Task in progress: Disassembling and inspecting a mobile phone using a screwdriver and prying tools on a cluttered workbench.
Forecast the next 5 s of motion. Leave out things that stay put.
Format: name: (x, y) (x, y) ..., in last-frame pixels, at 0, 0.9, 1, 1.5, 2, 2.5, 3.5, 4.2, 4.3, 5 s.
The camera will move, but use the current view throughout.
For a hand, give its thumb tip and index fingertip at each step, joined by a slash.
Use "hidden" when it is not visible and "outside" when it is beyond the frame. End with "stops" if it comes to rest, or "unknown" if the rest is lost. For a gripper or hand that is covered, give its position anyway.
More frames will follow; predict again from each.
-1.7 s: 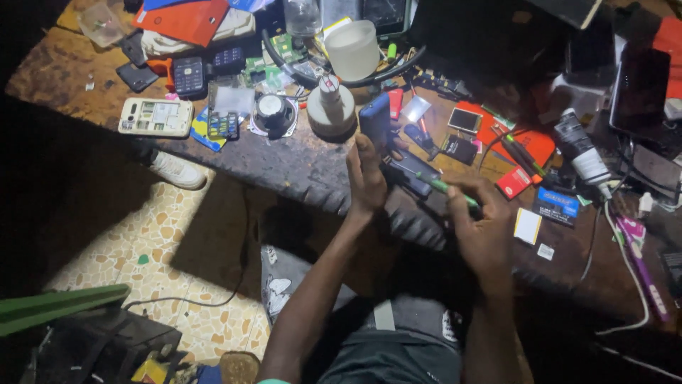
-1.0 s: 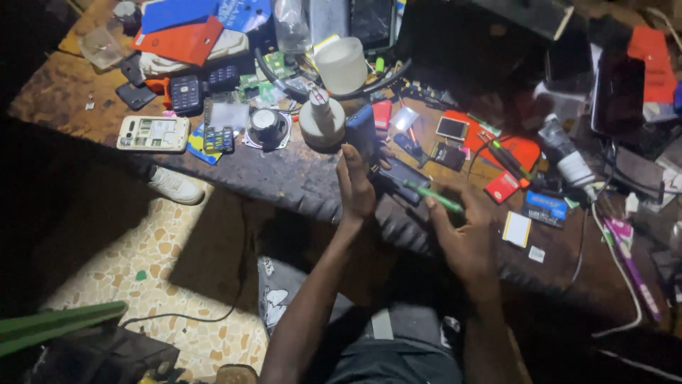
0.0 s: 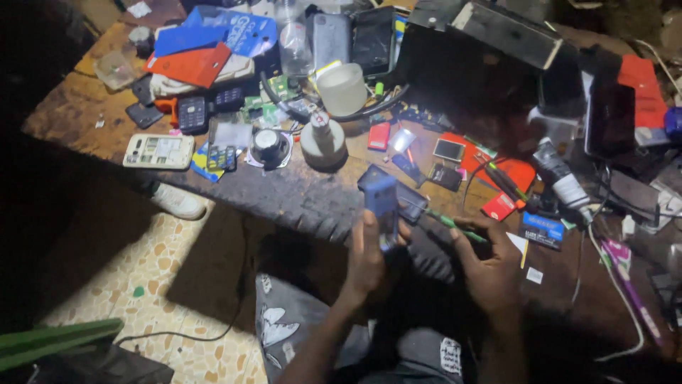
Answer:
blue keypad mobile phone: (382, 211) (372, 182) (374, 186) (375, 193) (383, 210) (378, 257) (382, 240) (381, 241) (383, 243) (387, 307)
green-handled screwdriver: (453, 225) (441, 246) (431, 245) (459, 177) (444, 194) stops
left hand: (368, 217)/(405, 225) (339, 177)/(394, 174) (343, 182)/(394, 183) (349, 182)/(390, 182) (368, 202)/(382, 184) (386, 255)/(386, 240) (383, 230)/(396, 224) (380, 237)/(385, 233) (382, 241)/(384, 235) (384, 302)/(391, 271)
right hand: (453, 230)/(461, 221) (453, 252)/(455, 245) (443, 251)/(445, 241) (459, 184)/(468, 179) (398, 244)/(401, 231) (383, 307)/(386, 286) (380, 286)/(388, 271) (386, 274)/(399, 272) (396, 264)/(402, 266) (394, 314)/(393, 262)

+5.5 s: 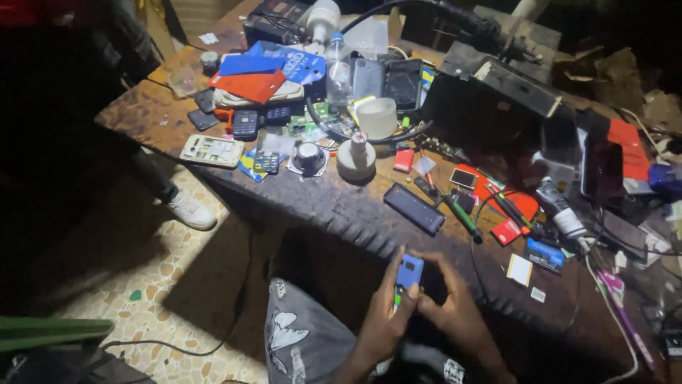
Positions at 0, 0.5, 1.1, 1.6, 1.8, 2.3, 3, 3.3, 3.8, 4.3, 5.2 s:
blue keypad mobile phone: (406, 284) (411, 205) (417, 192) (429, 183) (428, 179) (425, 189) (424, 202) (426, 215) (400, 187) (401, 182) (407, 182)
left hand: (415, 287)/(402, 248) (428, 219)/(417, 178) (438, 206)/(413, 173) (435, 198)/(426, 154) (436, 190)/(426, 149) (435, 206)/(426, 161) (431, 222)/(418, 192) (431, 236)/(421, 198) (418, 177)/(411, 184) (393, 154)/(424, 163) (405, 156)/(427, 161)
right hand: (413, 292)/(413, 260) (423, 203)/(419, 181) (437, 179)/(428, 170) (440, 184)/(427, 164) (452, 174)/(429, 154) (439, 183)/(429, 167) (436, 183)/(430, 180) (430, 190)/(425, 192) (416, 180)/(413, 177) (410, 185)/(413, 170) (409, 161)/(415, 166)

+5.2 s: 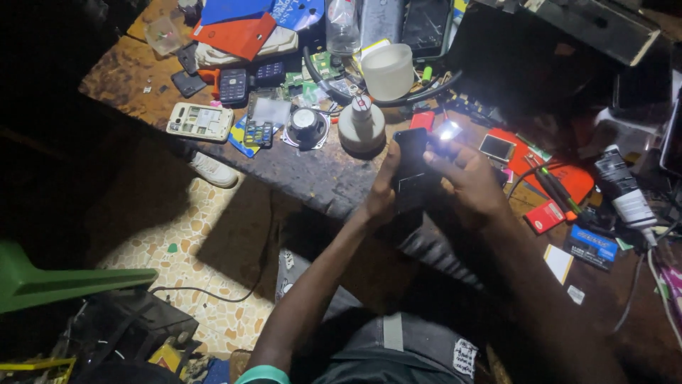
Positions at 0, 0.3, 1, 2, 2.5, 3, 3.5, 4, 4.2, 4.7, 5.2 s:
blue keypad mobile phone: (410, 171) (409, 174) (391, 166) (386, 165) (381, 163) (380, 165) (380, 166) (401, 178) (403, 179) (398, 175) (390, 173)
black phone front cover with keypad: (410, 171) (409, 173) (391, 165) (392, 163) (435, 150) (461, 141) stops
left hand: (407, 139)/(438, 142) (398, 150)/(426, 147) (363, 138)/(405, 135) (370, 142)/(412, 134) (349, 136)/(388, 126) (349, 138)/(392, 132) (348, 139)/(392, 132) (377, 148)/(419, 153) (391, 151)/(422, 160) (376, 143)/(422, 139) (364, 141)/(400, 124)
right hand: (412, 144)/(422, 148) (419, 156)/(426, 156) (410, 174)/(407, 189) (395, 199)/(408, 157) (445, 171)/(443, 140) (474, 165)/(485, 149) (476, 170)/(493, 142) (420, 185)/(417, 141) (413, 186)/(417, 140) (417, 210)/(415, 197) (503, 147)/(503, 140)

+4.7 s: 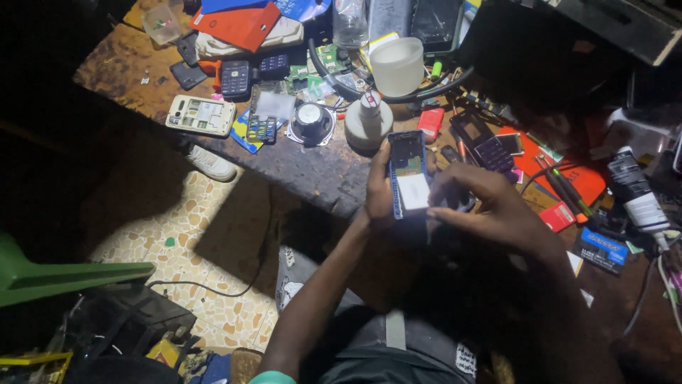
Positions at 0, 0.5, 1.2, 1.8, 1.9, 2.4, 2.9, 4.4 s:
blue keypad mobile phone: (409, 176) (401, 173) (398, 184) (412, 189) (413, 191) (413, 197) (418, 196) (418, 183)
green-handled screwdriver: (494, 196) (494, 196) (579, 219) (485, 148) (481, 146) (489, 116) (471, 116) (463, 180)
left hand: (387, 142)/(434, 138) (375, 140)/(412, 122) (392, 155)/(409, 137) (404, 162)/(427, 149) (408, 161)/(429, 149) (419, 168)/(436, 156) (421, 168)/(441, 160) (391, 142)/(427, 143)
right hand: (429, 213)/(428, 199) (517, 147)/(516, 140) (544, 240)/(545, 190) (453, 144)/(450, 141) (446, 146)/(446, 142) (457, 122)/(434, 148) (451, 119)/(439, 143) (420, 174)/(451, 153)

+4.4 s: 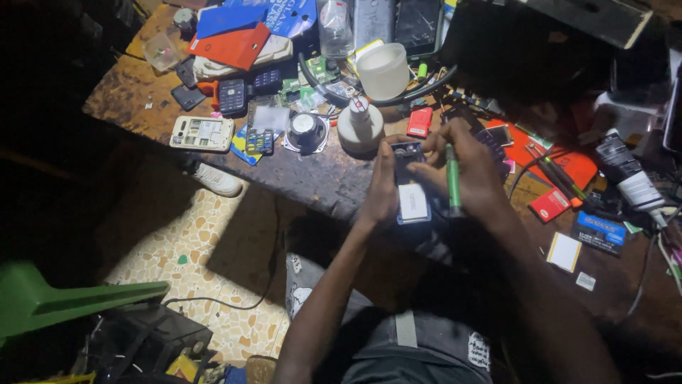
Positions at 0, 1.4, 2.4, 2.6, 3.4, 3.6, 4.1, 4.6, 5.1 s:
blue keypad mobile phone: (410, 182) (380, 172) (398, 167) (400, 158) (399, 178) (392, 190) (386, 197) stops
green-handled screwdriver: (453, 176) (482, 165) (462, 195) (462, 190) (440, 233) (435, 262) (426, 280) (412, 251) (400, 234)
left hand: (380, 146)/(416, 144) (360, 139)/(389, 139) (366, 136)/(400, 138) (370, 136)/(405, 142) (388, 138)/(409, 145) (377, 138)/(392, 145) (358, 139)/(375, 136) (377, 127)/(392, 138) (386, 128)/(396, 138)
right hand: (412, 173)/(439, 151) (449, 150)/(430, 143) (411, 191)/(404, 164) (409, 173)/(403, 151) (409, 194)/(401, 180) (411, 221)/(401, 204) (402, 242)/(399, 217) (394, 246)/(384, 202) (398, 237)/(379, 182)

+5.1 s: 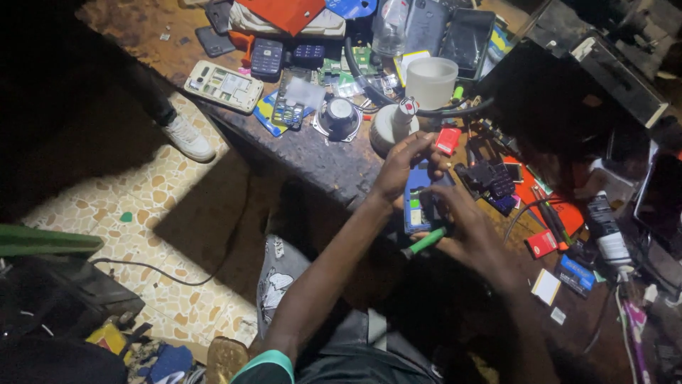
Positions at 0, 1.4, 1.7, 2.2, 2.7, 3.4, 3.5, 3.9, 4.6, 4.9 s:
blue keypad mobile phone: (418, 198) (421, 198) (421, 198) (421, 196) (437, 205) (460, 186) (464, 183) (477, 173) (437, 200) (446, 209)
green-handled screwdriver: (428, 240) (469, 234) (452, 226) (464, 220) (493, 214) (545, 204) (572, 220) (559, 234) (457, 253) (459, 261)
left hand: (432, 135)/(437, 147) (430, 134)/(435, 149) (432, 138)/(437, 149) (431, 133)/(436, 147) (454, 132)/(456, 150) (540, 132)/(528, 133) (551, 168)/(538, 164) (507, 113)/(509, 121) (459, 129)/(461, 147) (474, 137)/(470, 153)
right hand: (422, 242)/(422, 185) (441, 211)/(434, 196) (433, 207)/(423, 191) (445, 201)/(449, 191) (433, 206)/(438, 200) (497, 204)/(500, 188) (532, 209)/(529, 203) (509, 222)/(506, 211) (439, 223)/(436, 199) (443, 224)/(440, 202)

